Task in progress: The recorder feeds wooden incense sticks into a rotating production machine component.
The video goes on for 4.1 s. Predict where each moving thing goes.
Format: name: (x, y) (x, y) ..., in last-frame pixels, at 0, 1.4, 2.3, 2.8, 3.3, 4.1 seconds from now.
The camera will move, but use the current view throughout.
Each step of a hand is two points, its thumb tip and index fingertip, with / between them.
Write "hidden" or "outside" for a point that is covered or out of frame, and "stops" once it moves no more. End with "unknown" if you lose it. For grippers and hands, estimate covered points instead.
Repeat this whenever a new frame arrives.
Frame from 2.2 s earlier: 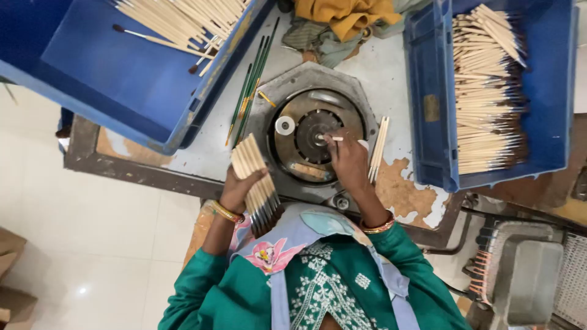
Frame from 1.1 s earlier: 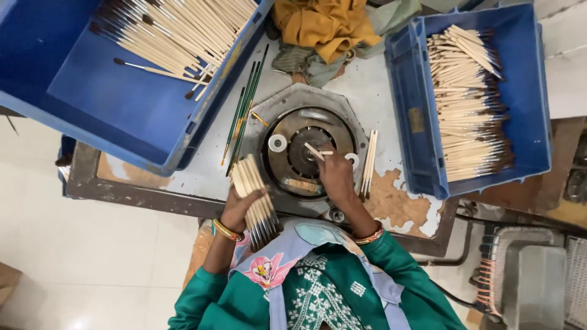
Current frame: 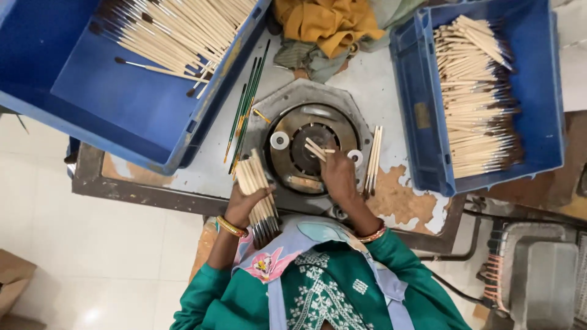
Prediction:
small bunch of wooden-handled brushes: (323, 154) (345, 150) (325, 147) (353, 170) (323, 154) (326, 158)
left hand: (264, 189)/(260, 176) (274, 197)/(265, 177) (267, 184)/(263, 174) (283, 194)/(281, 179) (262, 182)/(258, 172) (270, 184)/(264, 170)
right hand: (323, 159)/(329, 139) (329, 173)/(327, 158) (326, 153)/(331, 140) (331, 177)/(336, 167) (324, 161)/(330, 141) (335, 163)/(331, 146)

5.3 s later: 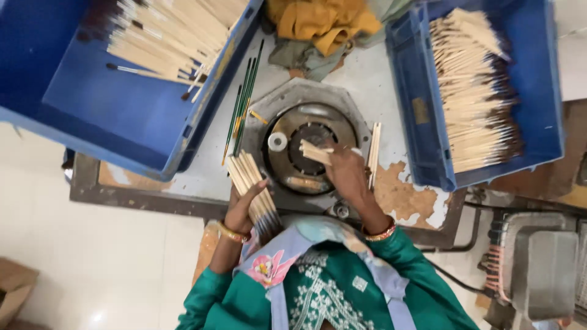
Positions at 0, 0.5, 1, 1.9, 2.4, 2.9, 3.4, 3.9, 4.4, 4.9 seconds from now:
small bunch of wooden-handled brushes: (324, 156) (326, 153) (330, 159) (301, 189) (318, 154) (310, 176) (317, 158) (321, 154) (328, 157) (315, 154)
left hand: (261, 183)/(259, 175) (270, 194)/(265, 179) (273, 186)/(269, 176) (275, 203)/(275, 185) (254, 184)/(255, 180) (273, 200)/(270, 187) (259, 184)/(260, 177) (268, 194)/(265, 183) (274, 187)/(269, 176) (265, 193)/(263, 178)
right hand: (328, 160)/(323, 145) (326, 160)/(329, 145) (338, 163)/(329, 147) (303, 197)/(300, 177) (324, 158)/(325, 136) (312, 184)/(303, 160) (326, 162)/(323, 141) (319, 158)/(320, 141) (335, 164)/(331, 143) (319, 160)/(321, 142)

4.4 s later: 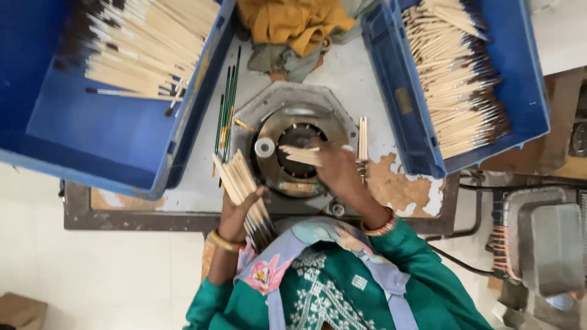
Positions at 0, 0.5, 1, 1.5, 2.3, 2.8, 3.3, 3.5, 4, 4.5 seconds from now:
large bundle of wooden-handled brushes: (244, 195) (245, 197) (238, 200) (270, 199) (245, 200) (263, 203) (240, 193) (237, 195) (243, 208) (243, 198)
small bunch of wooden-handled brushes: (311, 157) (298, 155) (461, 106) hidden hidden hidden hidden hidden hidden hidden
small bunch of wooden-handled brushes: hidden hidden hidden hidden (310, 150) (290, 191) (336, 153) (308, 151) (305, 152) (311, 151)
left hand: (261, 193)/(255, 182) (253, 200)/(250, 185) (247, 196)/(245, 189) (282, 209)/(277, 197) (256, 196)/(251, 186) (278, 215)/(273, 203) (256, 193)/(252, 182) (247, 190)/(244, 182) (252, 201)/(251, 192) (256, 191)/(249, 179)
right hand: (319, 163)/(312, 143) (303, 161)/(302, 143) (458, 110)/(461, 96) (298, 199)/(295, 181) (306, 153)/(313, 147) (299, 189)/(294, 176) (342, 157)/(339, 154) (308, 156)/(306, 139) (306, 158)/(299, 145) (327, 157)/(320, 146)

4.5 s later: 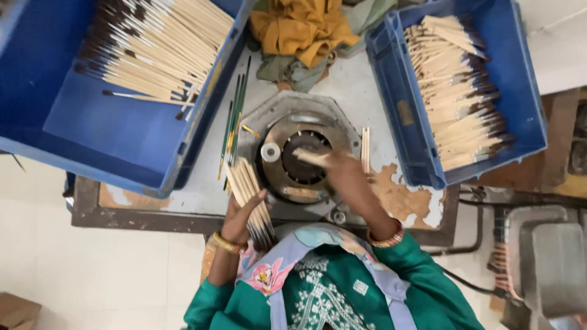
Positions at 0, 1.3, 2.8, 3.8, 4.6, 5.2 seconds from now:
left hand: (264, 195)/(258, 183) (261, 199)/(259, 191) (260, 203)/(259, 195) (260, 203)/(258, 194) (258, 193)/(251, 183) (260, 203)/(258, 195)
right hand: (334, 166)/(328, 156) (321, 166)/(319, 151) (313, 165)/(313, 152) (318, 167)/(317, 151) (322, 164)/(317, 148) (312, 167)/(308, 151)

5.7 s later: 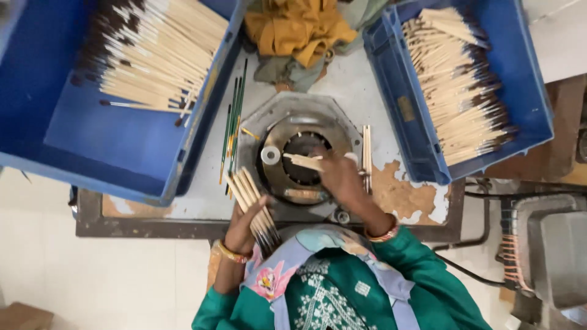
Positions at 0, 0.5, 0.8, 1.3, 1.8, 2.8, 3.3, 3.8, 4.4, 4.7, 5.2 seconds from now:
small bunch of wooden-handled brushes: (313, 163) (307, 157) (293, 188) (309, 160) (315, 159) (307, 157) (329, 161) (307, 163) (336, 171) (318, 159) (308, 162)
left hand: (263, 198)/(260, 189) (252, 197)/(253, 192) (273, 208)/(270, 201) (259, 201)/(258, 193) (264, 205)/(263, 200) (258, 201)/(258, 194) (265, 200)/(261, 193) (256, 195)/(255, 189) (272, 202)/(267, 193) (261, 198)/(259, 190) (260, 196)/(259, 187)
right hand: (330, 165)/(322, 152) (309, 163)/(313, 145) (300, 185)/(299, 167) (315, 168)/(310, 149) (311, 165)/(312, 153) (310, 163)/(310, 150) (328, 164)/(328, 152) (311, 166)/(315, 143) (325, 189)/(324, 170) (332, 167)/(328, 148) (312, 170)/(314, 148)

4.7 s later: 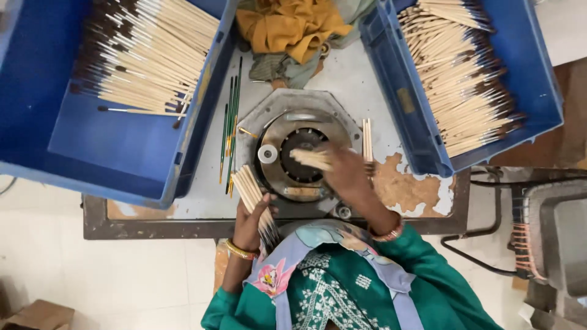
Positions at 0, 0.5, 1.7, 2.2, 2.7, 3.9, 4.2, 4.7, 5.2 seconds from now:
large bundle of wooden-handled brushes: (256, 204) (256, 206) (253, 207) (267, 212) (261, 213) (254, 205) (255, 210) (255, 205) (252, 206)
small bunch of wooden-handled brushes: (319, 160) (310, 163) (308, 161) (294, 209) (310, 167) (310, 161) (309, 161) (327, 159) (307, 162)
left hand: (264, 200)/(263, 192) (263, 198)/(262, 189) (265, 201)/(263, 194) (278, 217)/(276, 205) (268, 208)/(267, 201) (260, 196)/(257, 185) (264, 203)/(265, 197) (265, 199)/(263, 190) (254, 196)/(254, 189)
right hand: (333, 167)/(328, 149) (314, 171)/(315, 149) (312, 163)/(315, 146) (298, 216)/(291, 204) (316, 171)/(313, 146) (311, 171)/(312, 151) (311, 168)/(311, 152) (324, 159)/(320, 149) (310, 167)/(313, 142)

